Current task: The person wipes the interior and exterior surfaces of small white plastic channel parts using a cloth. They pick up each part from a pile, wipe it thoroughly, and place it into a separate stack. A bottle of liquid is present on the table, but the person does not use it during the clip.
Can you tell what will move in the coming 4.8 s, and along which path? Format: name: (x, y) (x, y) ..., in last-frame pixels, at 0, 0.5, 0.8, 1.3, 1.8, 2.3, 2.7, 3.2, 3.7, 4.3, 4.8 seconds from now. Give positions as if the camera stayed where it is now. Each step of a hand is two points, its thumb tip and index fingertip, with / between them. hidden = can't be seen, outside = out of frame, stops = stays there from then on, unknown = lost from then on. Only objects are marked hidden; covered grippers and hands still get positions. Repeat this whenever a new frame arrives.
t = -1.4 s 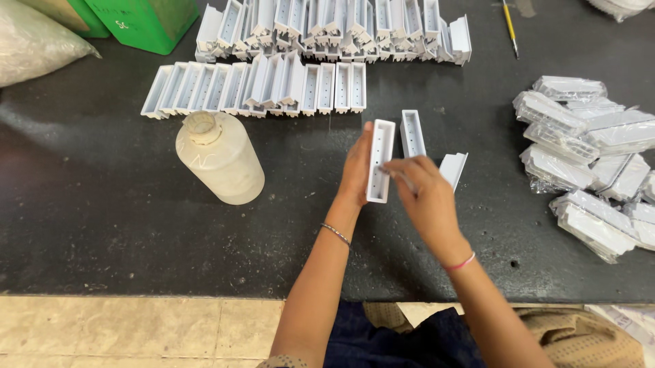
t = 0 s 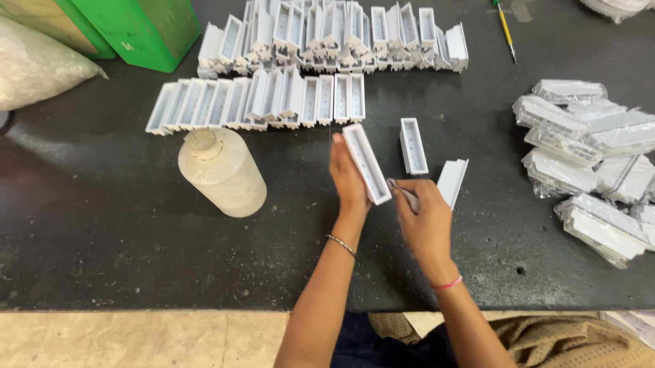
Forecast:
white plastic channel part: (366, 165) (393, 178) (393, 178) (392, 179) (379, 172) (390, 178) (377, 171) (351, 160) (361, 165) (363, 167) (368, 167)
small grey cloth: (407, 197) (423, 156) (418, 158) (418, 158) (418, 158) (418, 158) (408, 216) (415, 226) (406, 227) (405, 230) (410, 227)
left hand: (337, 139)/(359, 146) (368, 145)/(383, 149) (375, 146)/(385, 150) (372, 142)/(385, 153) (359, 138)/(380, 143) (371, 140)/(394, 148) (350, 141)/(372, 144) (326, 142)/(351, 142) (334, 145)/(361, 145) (364, 143)/(374, 144) (372, 154)/(376, 139)
right hand: (397, 188)/(400, 183) (410, 144)/(413, 136) (403, 144)/(406, 135) (396, 183)/(390, 169) (412, 220)/(399, 207) (406, 154)/(399, 143) (398, 211)/(396, 200) (405, 203)/(400, 195) (402, 205)/(399, 198) (401, 207)/(397, 200) (410, 200)/(407, 193)

